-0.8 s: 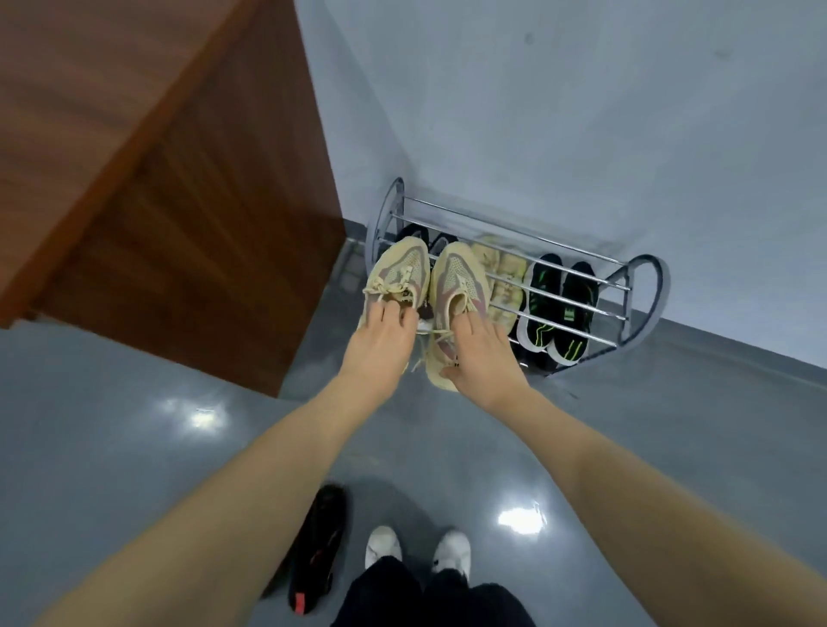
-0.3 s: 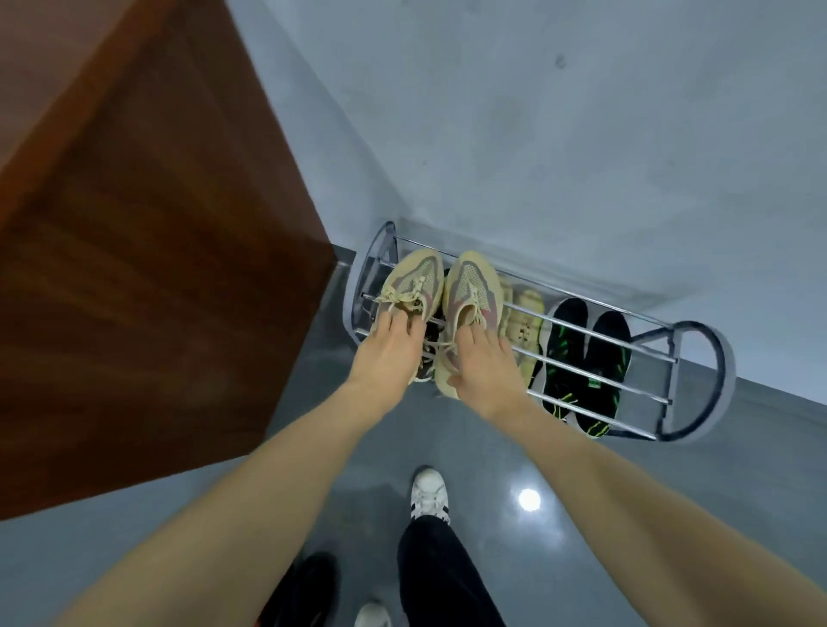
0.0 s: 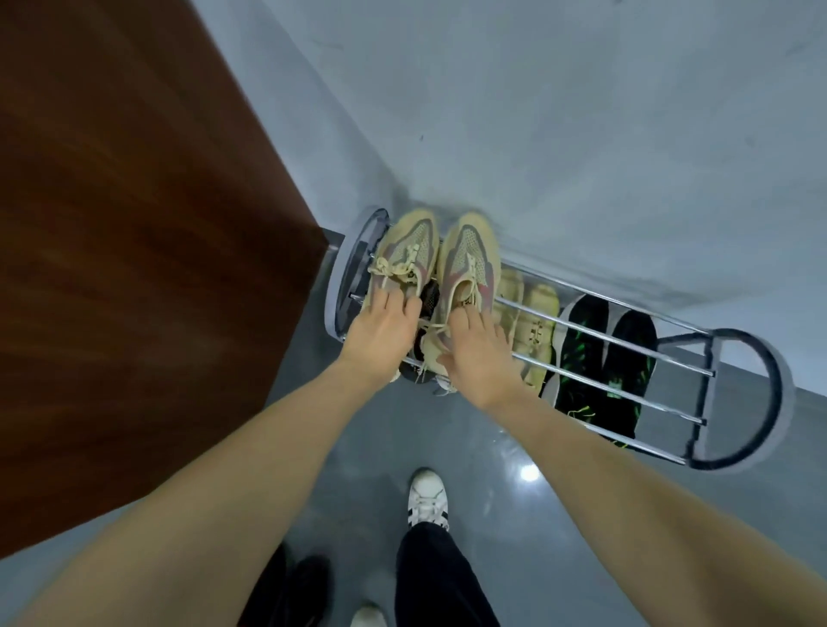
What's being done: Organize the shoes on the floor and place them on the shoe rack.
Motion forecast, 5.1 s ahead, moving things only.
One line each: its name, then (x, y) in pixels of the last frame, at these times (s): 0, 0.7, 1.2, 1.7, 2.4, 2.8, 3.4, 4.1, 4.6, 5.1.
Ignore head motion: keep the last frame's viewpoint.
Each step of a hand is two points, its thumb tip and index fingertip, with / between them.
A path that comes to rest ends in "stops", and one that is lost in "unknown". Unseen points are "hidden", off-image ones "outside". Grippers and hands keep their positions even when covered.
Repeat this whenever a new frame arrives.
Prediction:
beige sneaker: (467, 284) (458, 286) (457, 291) (451, 294) stops
black sneaker with red tongue label: (265, 596) (265, 596) (265, 596) (265, 596) (265, 596) (265, 596) (265, 596) (257, 596) (255, 601) outside
black sneaker with red accents: (306, 597) (306, 597) (306, 597) (306, 597) (306, 597) (306, 597) (306, 597) (314, 592) (315, 592) outside
left hand: (381, 345)/(399, 307) (374, 358)/(385, 322) (363, 372)/(387, 329) (311, 606)/(318, 541) outside outside outside outside outside outside
right hand: (446, 351)/(452, 321) (425, 353)/(424, 327) (432, 381)/(428, 339) (407, 600)/(401, 551) outside outside outside outside outside outside

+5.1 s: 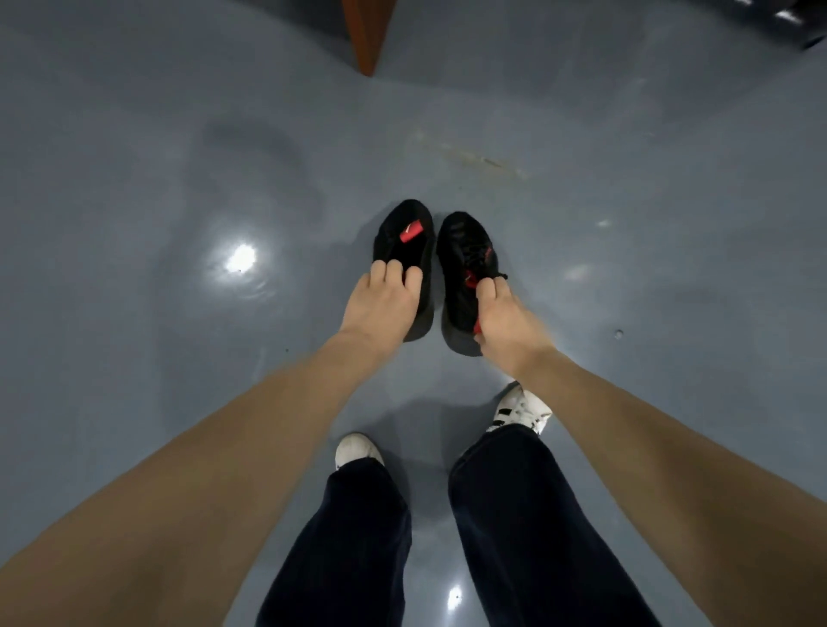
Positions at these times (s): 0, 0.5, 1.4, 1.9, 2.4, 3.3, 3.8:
black sneaker with red tongue label: (403, 253) (502, 111) hidden outside outside outside outside
black sneaker with red accents: (468, 273) (637, 155) hidden outside outside outside outside
left hand: (388, 315)/(403, 275) (459, 239)/(514, 154) unknown
right hand: (486, 327)/(480, 296) (692, 261)/(705, 186) unknown

